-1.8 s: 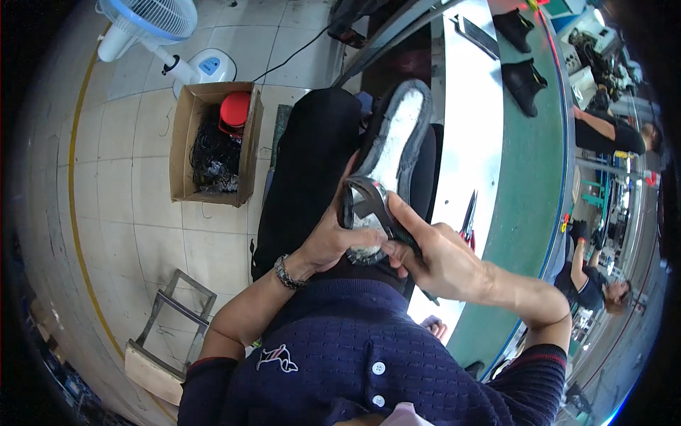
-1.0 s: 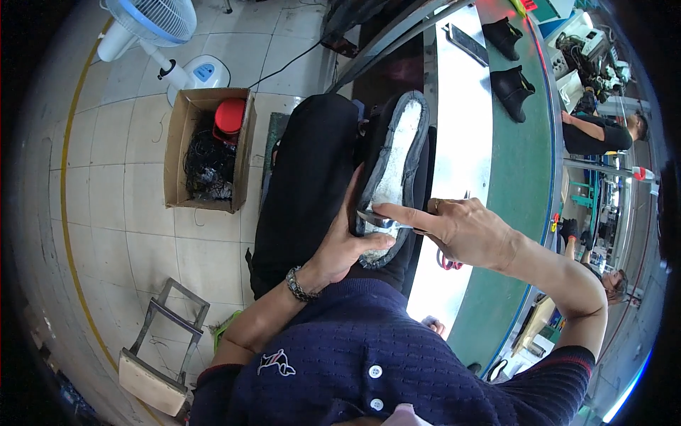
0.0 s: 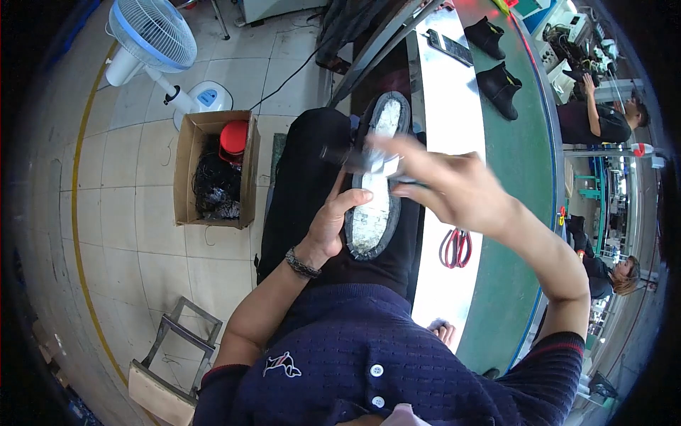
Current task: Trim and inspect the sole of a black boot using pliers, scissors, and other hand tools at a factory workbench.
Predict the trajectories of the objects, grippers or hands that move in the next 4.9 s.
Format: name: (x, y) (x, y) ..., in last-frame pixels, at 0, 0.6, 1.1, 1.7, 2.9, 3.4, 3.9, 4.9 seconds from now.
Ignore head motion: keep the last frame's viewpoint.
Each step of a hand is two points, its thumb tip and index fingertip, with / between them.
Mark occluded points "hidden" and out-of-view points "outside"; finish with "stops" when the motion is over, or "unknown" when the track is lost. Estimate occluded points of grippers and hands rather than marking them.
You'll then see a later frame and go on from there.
black leather ankle boot: (377, 181) (371, 167) (373, 161) (371, 171) (395, 158) (379, 199) (425, 213) (399, 221)
green-handled lasting pliers: (388, 168) (366, 205) (372, 185) (382, 217) (453, 195) stops
left hand: (362, 195)/(361, 167) (357, 211)/(365, 188) (352, 200)/(355, 178) (366, 237)/(357, 190) (386, 238)/(372, 142) (363, 261)/(356, 168) (413, 238)/(403, 114) (369, 147)/(343, 127)
right hand: (399, 200)/(368, 150) (390, 205)/(349, 174) (402, 201)/(355, 161) (401, 209)/(351, 186) (447, 213)/(454, 188) (439, 228)/(428, 203) (420, 299)/(421, 272) (398, 287)/(396, 265)

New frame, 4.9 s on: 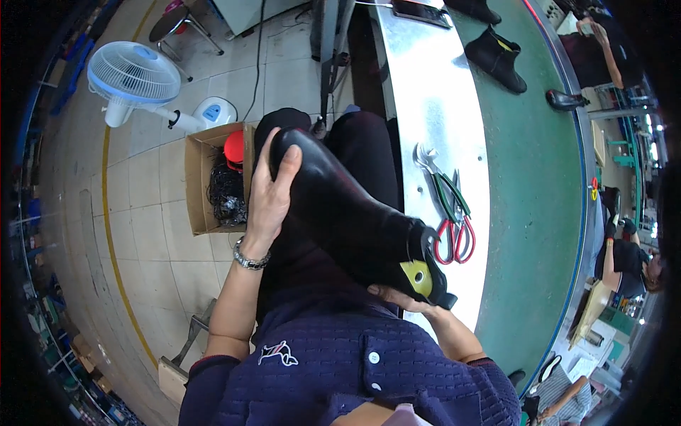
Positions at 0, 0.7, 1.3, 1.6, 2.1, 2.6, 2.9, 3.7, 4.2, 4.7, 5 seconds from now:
black leather ankle boot: (356, 218) (359, 241) (328, 200) (344, 214) (338, 214) (327, 195) (336, 188) (335, 216) (439, 63) (428, 54) (428, 54)
black leather ankle boot: (495, 60) (495, 60) (495, 60) (495, 60) (495, 60) (495, 60) (495, 60) (495, 60) (495, 60) (495, 60) (504, 75)
left hand: (293, 148)/(281, 129) (318, 199)/(349, 174) (308, 174)/(326, 134) (348, 191)/(348, 172) (340, 185)/(337, 179) (325, 159)/(335, 162) (333, 152)/(341, 158) (338, 211)/(375, 122) (392, 96)/(387, 58) (572, 172)/(563, 199) (593, 162)/(581, 183)
right hand: (369, 289)/(373, 263) (365, 328)/(376, 224) (352, 269)/(350, 201) (359, 230)/(355, 157) (336, 229)/(335, 169) (353, 227)/(350, 139) (332, 249)/(356, 150) (360, 240)/(327, 176) (425, 77)/(445, 46) (469, 50)/(483, 40) (479, 50)/(487, 49)

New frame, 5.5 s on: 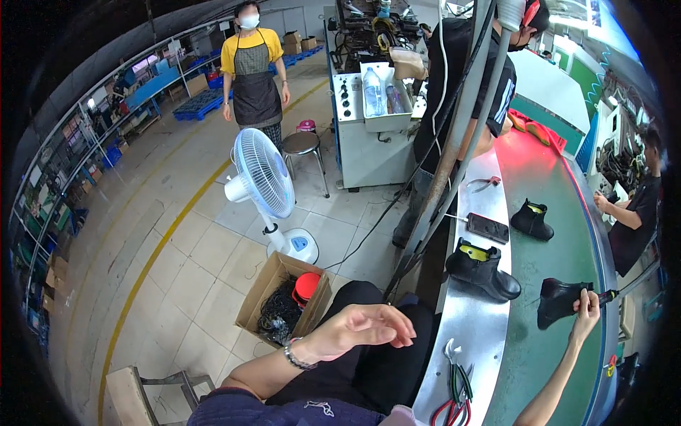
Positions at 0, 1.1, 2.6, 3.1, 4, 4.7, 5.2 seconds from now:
black leather ankle boot: (562, 301) (344, 282) (382, 334) stops
green-handled lasting pliers: (456, 373) (456, 373) (461, 362) (438, 332) (414, 325) (414, 326) (421, 295)
left hand: (394, 336)/(409, 335) (350, 337)/(330, 262) (389, 321)/(389, 317) (389, 328)/(386, 319) (391, 298)/(398, 288) stops
right hand: (584, 291)/(581, 294) outside (452, 368)/(457, 350) (440, 335)/(426, 324) (404, 332)/(416, 307) (414, 342)/(418, 309) (417, 312)/(422, 271)

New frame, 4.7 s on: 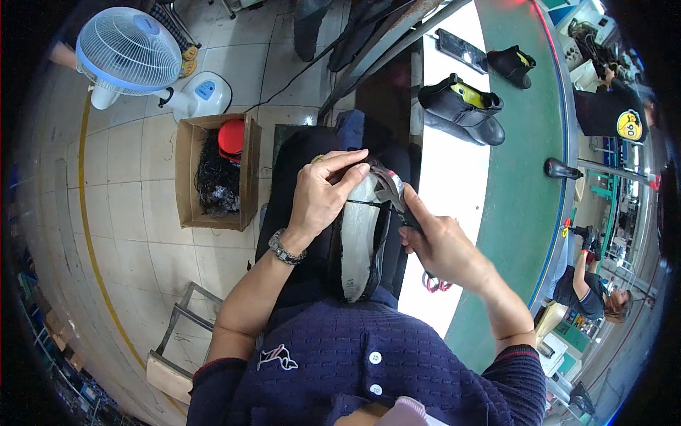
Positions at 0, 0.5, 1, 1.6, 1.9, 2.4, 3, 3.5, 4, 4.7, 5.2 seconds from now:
black leather ankle boot: (361, 230) (361, 228) (361, 229) (353, 227) (362, 210) (355, 229) (355, 235) (351, 241) (352, 229) (351, 236) (355, 221)
green-handled lasting pliers: (404, 211) (415, 175) (403, 192) (449, 191) (420, 240) (404, 257) (406, 288) (402, 285) (401, 279) (410, 285) (400, 289)
left hand: (364, 168)/(365, 154) (359, 171)/(361, 154) (361, 174)/(360, 150) (375, 255)/(359, 201) (352, 259)/(352, 186) (387, 225)/(373, 196) (386, 226)/(367, 197) (385, 233)/(365, 205) (381, 212)/(367, 202) (380, 223)/(366, 202) (358, 255)/(353, 175)
right hand: (409, 235)/(406, 186) (411, 199)/(417, 142) (403, 196)/(416, 147) (416, 216)/(432, 159) (373, 280)/(400, 226) (384, 285)/(400, 240) (395, 281)/(390, 295) (383, 294)/(405, 302) (379, 280)/(396, 293) (382, 288)/(411, 299) (392, 264)/(389, 298)

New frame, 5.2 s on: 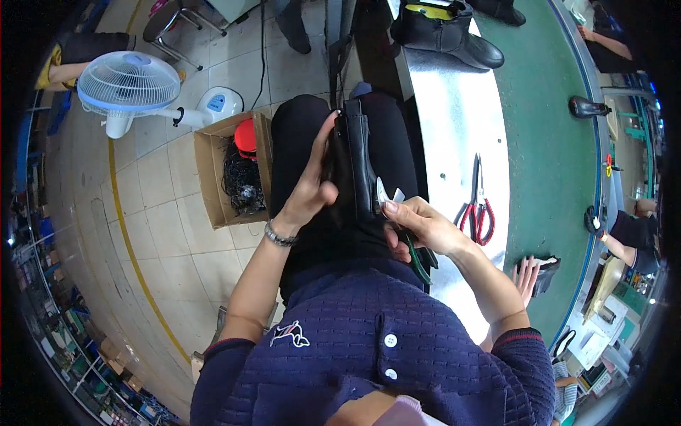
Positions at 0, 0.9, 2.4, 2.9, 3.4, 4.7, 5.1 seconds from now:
black leather ankle boot: (353, 170) (298, 181) (362, 173) (357, 182) (353, 171) (400, 90) (387, 100)
green-handled lasting pliers: (404, 229) (448, 147) (448, 147) (448, 147) (448, 147) (484, 168) (471, 125)
red-handled scissors: (476, 208) (476, 208) (380, 210) (471, 219) (477, 195) (479, 204) (479, 204)
short black string: hidden (285, 144) (357, 129) (255, 138) (172, 157) hidden hidden
left hand: (344, 193)/(332, 119) (281, 149)/(303, 150) (337, 175)/(329, 161) (355, 137)/(349, 130) (177, 161)/(175, 151) (419, 71)/(406, 67) (412, 84)/(396, 61)
right hand: (387, 199)/(399, 247) (465, 180)/(473, 175) (377, 212)/(383, 245) (466, 222)/(457, 233) (481, 206)/(491, 196) (478, 171)/(476, 146) (456, 139)/(447, 94)

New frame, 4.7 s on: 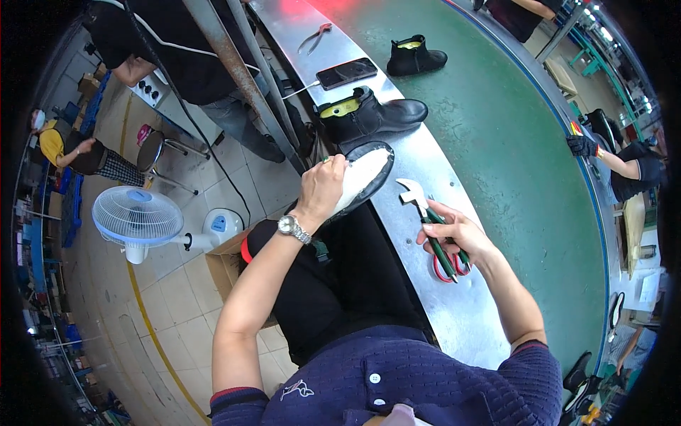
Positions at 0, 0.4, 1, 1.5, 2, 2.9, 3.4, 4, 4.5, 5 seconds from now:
black leather ankle boot: (349, 183) (343, 195) (350, 204) (347, 200) (349, 199) (350, 197) (353, 196) (357, 194) (352, 190) (356, 185)
green-handled lasting pliers: (429, 224) (399, 196) (391, 201) (384, 160) (385, 178) (372, 189) (373, 191) (352, 197) (332, 194) (329, 200)
left hand: (351, 165)/(342, 165) (349, 179)/(334, 163) (362, 221)/(347, 179) (366, 216)/(353, 183) (363, 212)/(351, 180) (361, 208)/(351, 188) (346, 222)/(332, 186) (344, 216)/(335, 190) (345, 218)/(333, 193) (323, 226)/(310, 194)
right hand: (427, 227)/(427, 202) (396, 210)/(381, 173) (394, 219)/(385, 184) (396, 181)/(385, 147) (390, 188)/(382, 150) (380, 197)/(364, 158) (383, 201)/(369, 161) (369, 208)/(351, 165) (355, 206)/(337, 160) (349, 212)/(330, 169)

